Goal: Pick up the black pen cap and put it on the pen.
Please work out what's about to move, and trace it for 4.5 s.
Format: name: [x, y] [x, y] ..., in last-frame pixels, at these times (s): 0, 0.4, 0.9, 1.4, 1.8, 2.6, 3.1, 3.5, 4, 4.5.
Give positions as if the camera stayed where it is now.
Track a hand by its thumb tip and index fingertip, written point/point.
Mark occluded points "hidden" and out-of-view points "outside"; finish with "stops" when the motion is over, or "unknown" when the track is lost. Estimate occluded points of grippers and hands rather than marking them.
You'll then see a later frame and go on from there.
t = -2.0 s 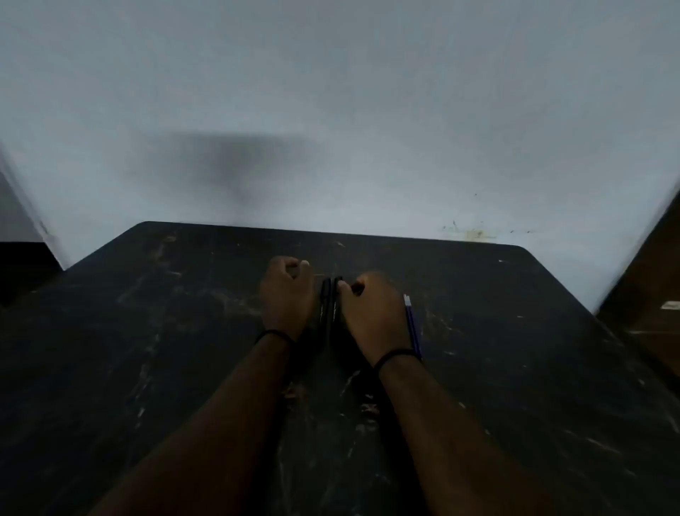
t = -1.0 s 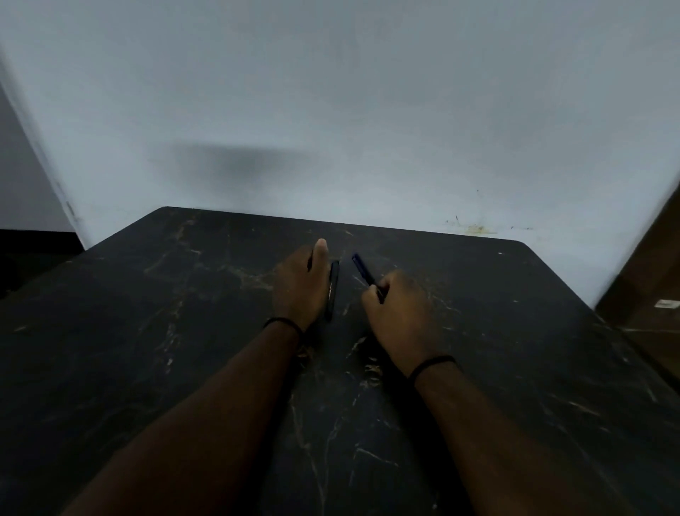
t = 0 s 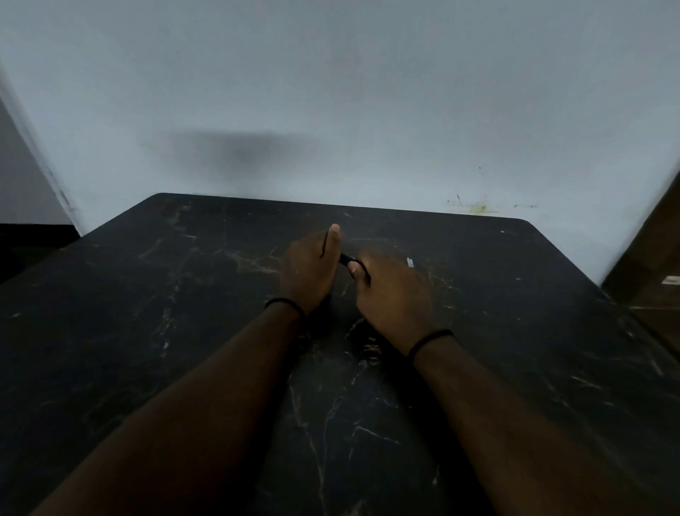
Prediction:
black pen barrel: [362, 270] [368, 268] [381, 269] [391, 253] [369, 280] [364, 271] [360, 268] stops
black pen cap: [343, 259] [342, 255] [301, 269] hidden hidden hidden hidden hidden hidden hidden
black pen grip with blue tip: hidden hidden [358, 253] [374, 226] [349, 234] [343, 236] stops
left hand: [333, 224]/[328, 261] [331, 221]/[331, 255] [289, 243]/[283, 257] [308, 217]/[309, 222] [348, 240]/[368, 237] [344, 236]/[355, 244] stops
right hand: [354, 261]/[361, 275] [356, 258]/[375, 282] [365, 257]/[378, 282] [385, 245]/[380, 250] [363, 258]/[344, 271] [355, 262]/[352, 281] [351, 265]/[355, 262] [348, 270]/[356, 265] [350, 263]/[352, 262] [352, 257]/[348, 259]

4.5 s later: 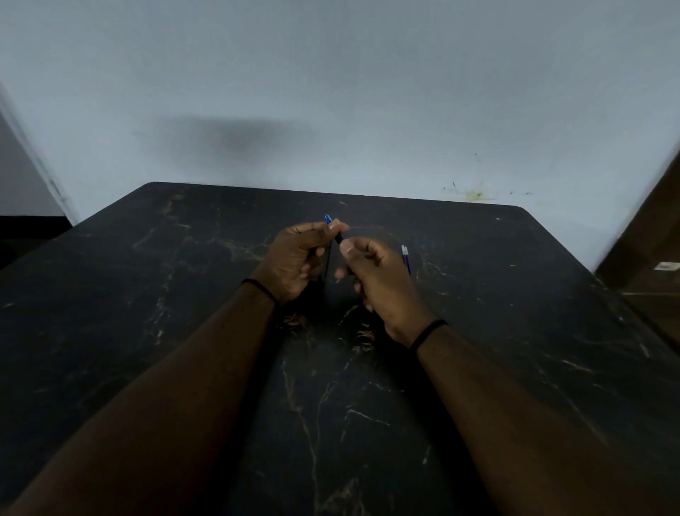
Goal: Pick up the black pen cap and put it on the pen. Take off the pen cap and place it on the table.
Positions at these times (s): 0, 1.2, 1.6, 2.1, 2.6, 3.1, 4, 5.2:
black pen barrel: [350, 255] [368, 262] [375, 258] [390, 245] [345, 227] stops
black pen grip with blue tip: [331, 226] hidden hidden [265, 260] stops
blue ink refill: hidden [347, 241] [356, 236] [413, 208] [432, 203] [423, 211] [431, 225] hidden
left hand: [334, 226]/[345, 231] [273, 239]/[261, 247] [267, 233]/[258, 247] [384, 261]/[373, 247] [353, 235]/[341, 245] [349, 233]/[339, 237] [352, 233]/[341, 243] [352, 234]/[341, 244]
right hand: [346, 243]/[341, 246] [354, 250]/[361, 262] [361, 243]/[364, 255] [407, 216]/[408, 219] [436, 200]/[441, 202] [420, 216]/[414, 227] [431, 229]/[430, 223] [405, 257]/[416, 269]

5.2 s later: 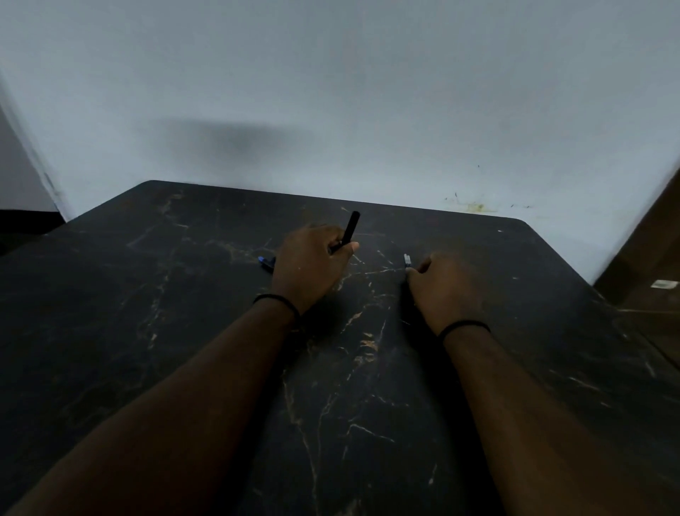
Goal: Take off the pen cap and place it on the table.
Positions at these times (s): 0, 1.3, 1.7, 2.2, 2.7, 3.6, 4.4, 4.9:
blue ink refill: [408, 271] [407, 270] [407, 267] [408, 274] [408, 274] [392, 266] stops
blue ink refill: [410, 270] [412, 266] [414, 264] [414, 265] [415, 273] [395, 264] stops
right hand: [409, 266]/[419, 278] [411, 262]/[416, 278] [409, 264]/[418, 272] [415, 263]/[425, 274] [428, 273]/[425, 269] [398, 264]/[399, 266] [374, 261]/[386, 264] [380, 269]/[395, 268]

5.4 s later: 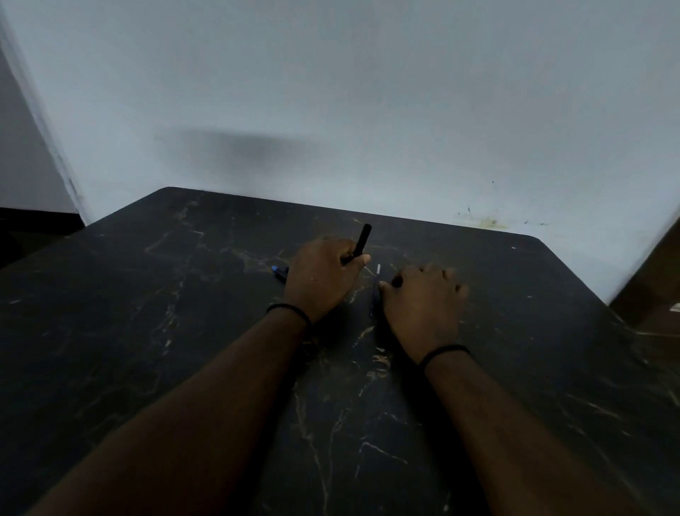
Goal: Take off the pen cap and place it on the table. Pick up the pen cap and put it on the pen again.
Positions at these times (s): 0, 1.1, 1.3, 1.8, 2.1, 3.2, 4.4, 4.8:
black pen barrel: [361, 241] [351, 231] [354, 240] [352, 240] [348, 239] [357, 249] [389, 270] [386, 273]
blue ink refill: [376, 289] [388, 236] [414, 231] [385, 243] [381, 248] [405, 246] [404, 230] [399, 232]
left hand: [365, 253]/[351, 267] [352, 241]/[348, 241] [355, 245]/[352, 239] [352, 247]/[350, 244] [346, 248]/[346, 240] [356, 250]/[363, 241] [305, 244]/[283, 258] [289, 253]/[271, 255]
right hand: [383, 279]/[400, 283] [383, 252]/[403, 217] [394, 239]/[400, 229] [376, 253]/[421, 192] [373, 255]/[372, 240] [412, 236]/[391, 238] [391, 246]/[393, 255] [388, 249]/[387, 260]

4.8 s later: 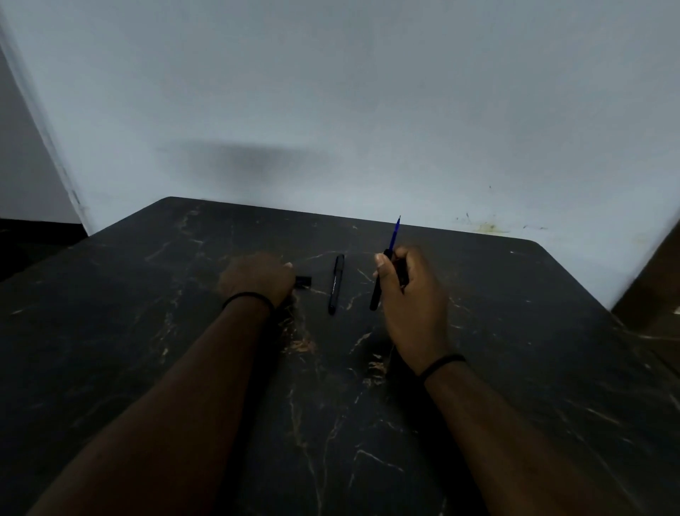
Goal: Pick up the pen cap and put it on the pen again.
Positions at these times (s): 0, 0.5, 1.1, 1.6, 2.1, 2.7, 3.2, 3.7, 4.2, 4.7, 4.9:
black pen grip with blue tip: hidden hidden [312, 239] [318, 238] [319, 238] [343, 249] [347, 253] [349, 250] [345, 247] stops
blue ink refill: [393, 238] [381, 244] [341, 263] [342, 261] [344, 261] hidden hidden hidden hidden hidden hidden
left hand: [286, 260]/[269, 263] [286, 269]/[269, 274] [304, 231]/[316, 242] [312, 232]/[324, 246] [314, 232]/[327, 246] [338, 241]/[341, 264] [350, 242]/[359, 263] [351, 240]/[361, 253] [346, 238]/[359, 251] stops
right hand: [383, 256]/[382, 267] [371, 263]/[377, 278] [354, 272]/[352, 281] [357, 271]/[356, 281] [359, 271]/[358, 282] [357, 275]/[362, 272] [365, 270]/[371, 259] [372, 266]/[373, 265] [368, 275]/[379, 270] [370, 263]/[372, 274] [367, 274]/[372, 283]

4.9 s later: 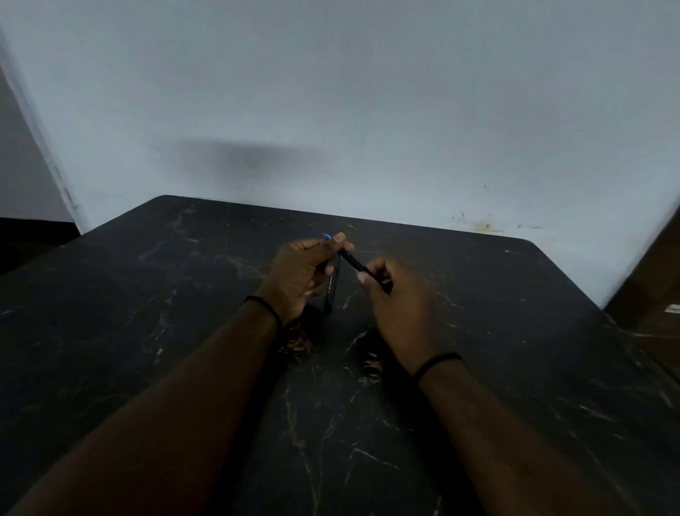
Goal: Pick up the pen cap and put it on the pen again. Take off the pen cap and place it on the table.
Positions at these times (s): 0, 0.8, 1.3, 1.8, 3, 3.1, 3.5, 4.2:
black pen barrel: [375, 278] [371, 281] [370, 281] [372, 279] [364, 272] [365, 272] [365, 275] [356, 283]
black pen cap: [303, 278] [303, 278] [303, 278] [303, 278] [303, 278] [303, 278] [302, 280] [304, 254]
black pen grip with blue tip: [337, 246] [337, 247] [339, 248] [339, 248] [343, 236] [344, 236] [344, 242] [322, 265]
left hand: [338, 236]/[350, 250] [338, 237]/[350, 251] [340, 238]/[352, 251] [339, 236]/[351, 250] [287, 213]/[291, 247] [286, 232]/[276, 262] [307, 273]/[286, 272] [304, 229]/[302, 258]
right hand: [363, 273]/[368, 282] [357, 275]/[368, 275] [355, 276]/[364, 269] [358, 279]/[364, 266] [361, 269]/[351, 280] [362, 268]/[355, 281] [360, 270]/[357, 287] [346, 279]/[344, 278]

